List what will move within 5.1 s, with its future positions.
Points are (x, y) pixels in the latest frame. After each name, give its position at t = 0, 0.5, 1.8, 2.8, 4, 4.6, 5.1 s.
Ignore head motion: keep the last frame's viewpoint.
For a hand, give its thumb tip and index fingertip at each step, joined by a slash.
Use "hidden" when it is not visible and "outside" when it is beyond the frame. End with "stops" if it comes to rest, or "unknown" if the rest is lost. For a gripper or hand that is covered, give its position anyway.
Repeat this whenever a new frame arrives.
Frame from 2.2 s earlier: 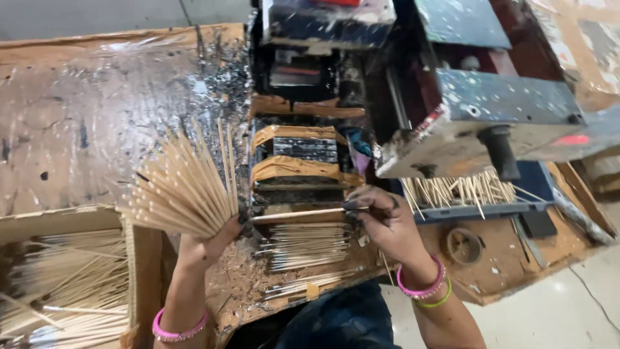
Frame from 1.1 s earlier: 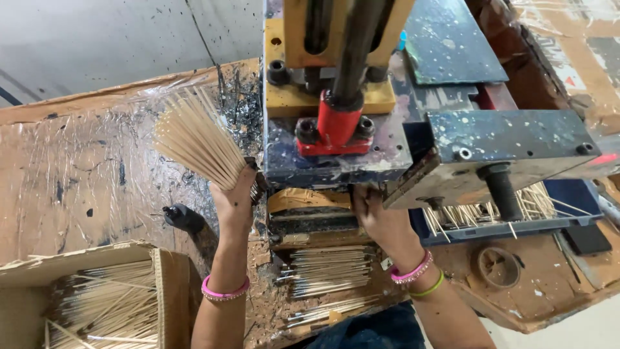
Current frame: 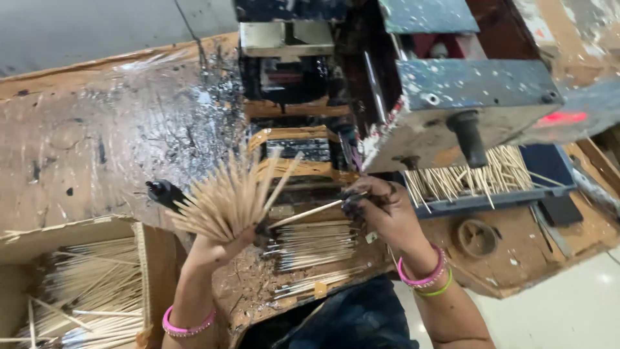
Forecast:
fanned bundle of thin wooden sticks: (228, 199) (180, 101) (211, 186) (170, 116) (186, 104) (175, 121) (214, 202)
left hand: (250, 231)/(251, 207) (231, 137)/(225, 130) (244, 226)/(243, 212) (225, 147)/(217, 143) (236, 137)/(225, 132) (232, 152)/(219, 149) (264, 217)/(260, 208)
right hand: (353, 198)/(346, 193) (347, 162)/(333, 144) (349, 206)/(347, 195) (344, 143)/(352, 134) (339, 150)/(327, 136) (335, 139)/(329, 125) (432, 194)/(440, 178)

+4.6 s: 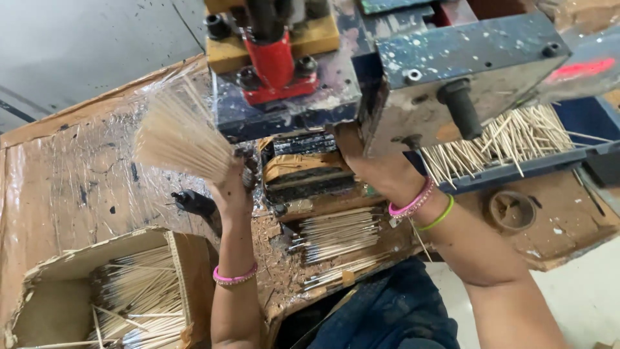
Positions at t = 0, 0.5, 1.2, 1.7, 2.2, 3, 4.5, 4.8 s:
fanned bundle of thin wooden sticks: (184, 136) (228, 211) (191, 120) (198, 119) (186, 193) (195, 110) (185, 156) (189, 111)
thin wooden stick: hidden hidden hidden hidden hidden hidden (285, 167) (284, 131)
left hand: (242, 159)/(230, 157) (278, 221)/(273, 212) (243, 146)/(237, 143) (243, 149)/(240, 143) (237, 203)/(237, 205) (244, 140)/(237, 135) (223, 175)/(232, 172) (239, 137)/(237, 134)
right hand: (339, 135)/(330, 121) (454, 179)/(461, 162) (337, 143)/(325, 129) (348, 133)/(340, 108) (457, 179)/(464, 168) (348, 142)/(325, 124) (343, 166)/(326, 153) (345, 137)/(318, 120)

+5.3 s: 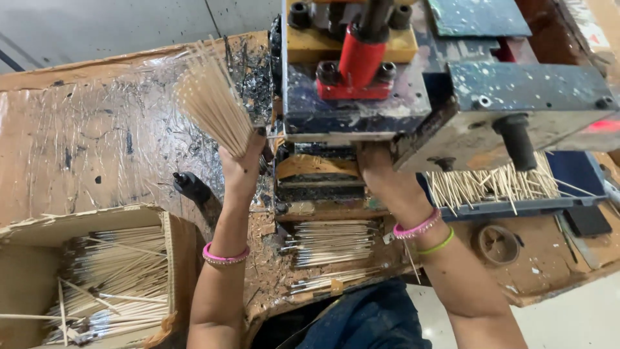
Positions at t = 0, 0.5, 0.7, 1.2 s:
fanned bundle of thin wooden sticks: (215, 102) (203, 220) (290, 253) (210, 104)
thin wooden stick: hidden hidden (349, 219) (306, 135)
left hand: (260, 136)/(258, 137) (251, 220)/(240, 213) (302, 248)/(295, 233) (257, 136)/(255, 137)
right hand: (366, 156)/(369, 143) (447, 203)/(458, 189) (380, 225)/(376, 202) (370, 142)/(344, 131)

